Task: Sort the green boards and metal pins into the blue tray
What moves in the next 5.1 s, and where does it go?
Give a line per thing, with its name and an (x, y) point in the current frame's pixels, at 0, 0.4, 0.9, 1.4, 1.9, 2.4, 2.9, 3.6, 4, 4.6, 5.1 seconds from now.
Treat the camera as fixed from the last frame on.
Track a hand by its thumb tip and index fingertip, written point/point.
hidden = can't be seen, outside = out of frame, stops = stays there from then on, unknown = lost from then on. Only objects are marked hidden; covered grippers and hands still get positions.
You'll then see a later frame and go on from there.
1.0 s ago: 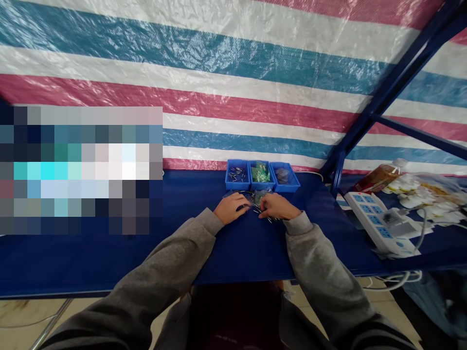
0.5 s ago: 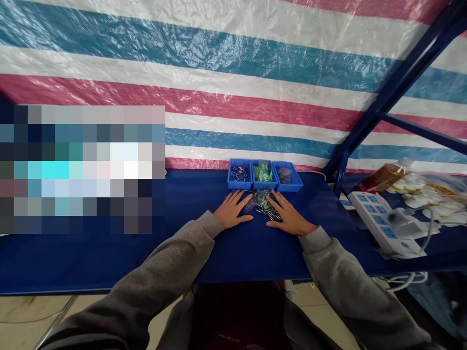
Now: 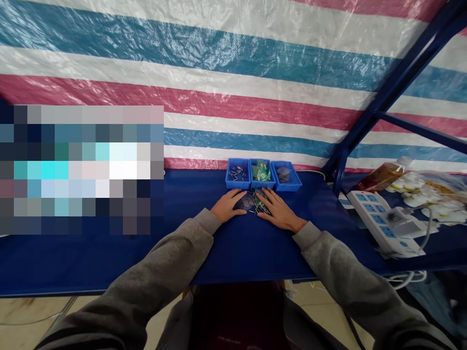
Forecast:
thin metal pin: hidden hidden hidden hidden hidden hidden hidden hidden hidden (249, 197) (250, 186)
left hand: (248, 212)/(247, 192) (248, 212)/(248, 193) (247, 211)/(246, 191) (250, 214)/(246, 193) (251, 210)/(248, 196) (249, 204)/(249, 194) (247, 206)/(244, 204) (241, 190)/(243, 191) (245, 209)/(245, 207) (249, 198)/(247, 199) (246, 186)/(245, 188)
right hand: (258, 214)/(256, 194) (251, 210)/(251, 194) (255, 217)/(252, 194) (253, 209)/(251, 193) (256, 211)/(252, 194) (255, 207)/(252, 191) (257, 205)/(254, 192) (252, 196)/(253, 197) (255, 207)/(253, 206) (254, 197)/(253, 199) (254, 182)/(257, 192)

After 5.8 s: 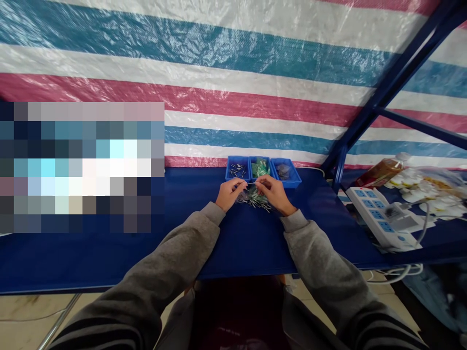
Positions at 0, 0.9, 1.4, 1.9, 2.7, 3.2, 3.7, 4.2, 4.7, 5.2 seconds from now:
thin metal pin: (251, 184) (249, 186) (249, 185) (250, 185) (251, 181) (246, 189) (248, 185) (248, 186) (252, 181) (245, 192)
right hand: (255, 183)/(256, 185) (253, 185)/(254, 186) (255, 183)/(254, 187) (255, 184)/(253, 186) (258, 180)/(254, 186) (249, 190)/(249, 193) (252, 185)/(253, 186) (251, 187)/(252, 190) (257, 181)/(254, 184) (246, 193)/(247, 194)

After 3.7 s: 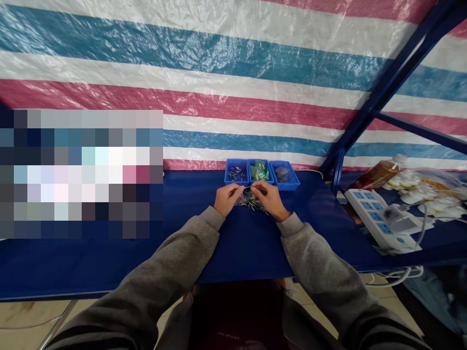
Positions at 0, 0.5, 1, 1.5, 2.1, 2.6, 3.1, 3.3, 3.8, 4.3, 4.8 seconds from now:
thin metal pin: (247, 188) (247, 188) (251, 184) (244, 195) (241, 169) hidden hidden hidden hidden hidden hidden
left hand: (245, 187)/(242, 195) (245, 188)/(244, 188) (246, 189)/(249, 189) (246, 190)/(245, 183) (238, 170)/(238, 173) (244, 198)/(243, 193) (245, 201)/(245, 197) (243, 198)/(244, 195) (248, 191)/(243, 190) (244, 186)/(245, 187) (244, 185)/(241, 195)
right hand: (251, 188)/(252, 189) (250, 189)/(251, 192) (256, 183)/(253, 187) (245, 196)/(246, 196) (255, 185)/(253, 183) (252, 197)/(252, 193) (251, 199)/(251, 197) (254, 193)/(252, 196) (258, 184)/(258, 185) (255, 188)/(253, 188) (254, 191)/(249, 188)

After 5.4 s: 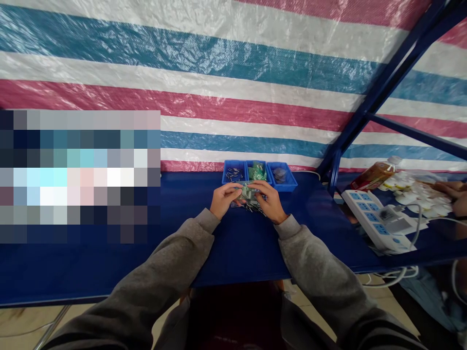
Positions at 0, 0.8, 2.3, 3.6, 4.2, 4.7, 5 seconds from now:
left hand: (244, 190)/(243, 187) (240, 186)/(242, 186) (245, 194)/(241, 189) (243, 195)/(245, 186) (240, 197)/(242, 185) (240, 200)/(241, 197) (239, 208)/(239, 205)
right hand: (255, 191)/(247, 190) (252, 191)/(248, 191) (248, 193)/(250, 196) (273, 170)/(273, 171) (265, 173)/(268, 176) (251, 200)/(251, 200) (253, 203)/(253, 203)

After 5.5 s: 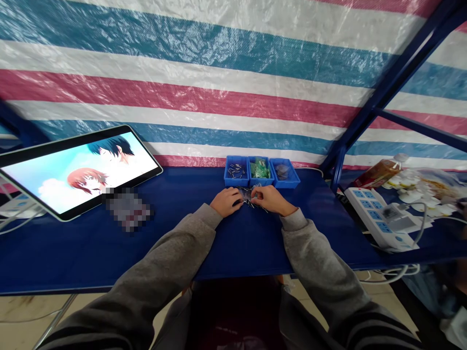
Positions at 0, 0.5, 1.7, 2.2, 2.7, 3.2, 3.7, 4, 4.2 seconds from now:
left hand: (243, 203)/(241, 204) (245, 201)/(242, 202) (246, 186)/(246, 184) (246, 186)/(245, 188) stops
right hand: (252, 201)/(252, 200) (251, 196)/(253, 197) (252, 190)/(252, 190) (257, 184)/(258, 187) (257, 183)/(259, 189) (254, 187)/(255, 187) (256, 184)/(257, 191) (255, 184)/(255, 189) (252, 188)/(253, 190)

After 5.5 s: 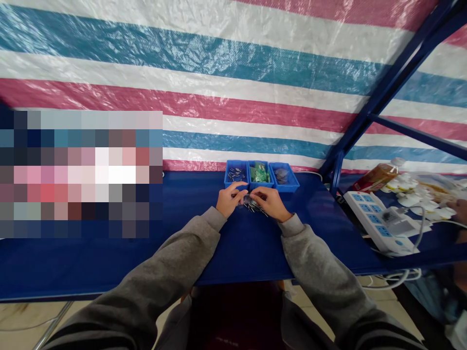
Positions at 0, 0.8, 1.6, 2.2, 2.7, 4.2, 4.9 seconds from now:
thin metal pin: (247, 194) (240, 184) hidden hidden hidden hidden hidden
left hand: (247, 190)/(248, 186) (239, 184)/(239, 185) (244, 204)/(245, 201) (245, 196)/(248, 189) (246, 195)/(246, 197) (241, 185)/(241, 186) (246, 192)/(244, 188)
right hand: (250, 195)/(250, 198) (255, 194)/(255, 196) (258, 209)/(259, 208) (255, 197)/(254, 198) (252, 195)/(252, 195) (253, 190)/(252, 194) (246, 199)/(247, 202)

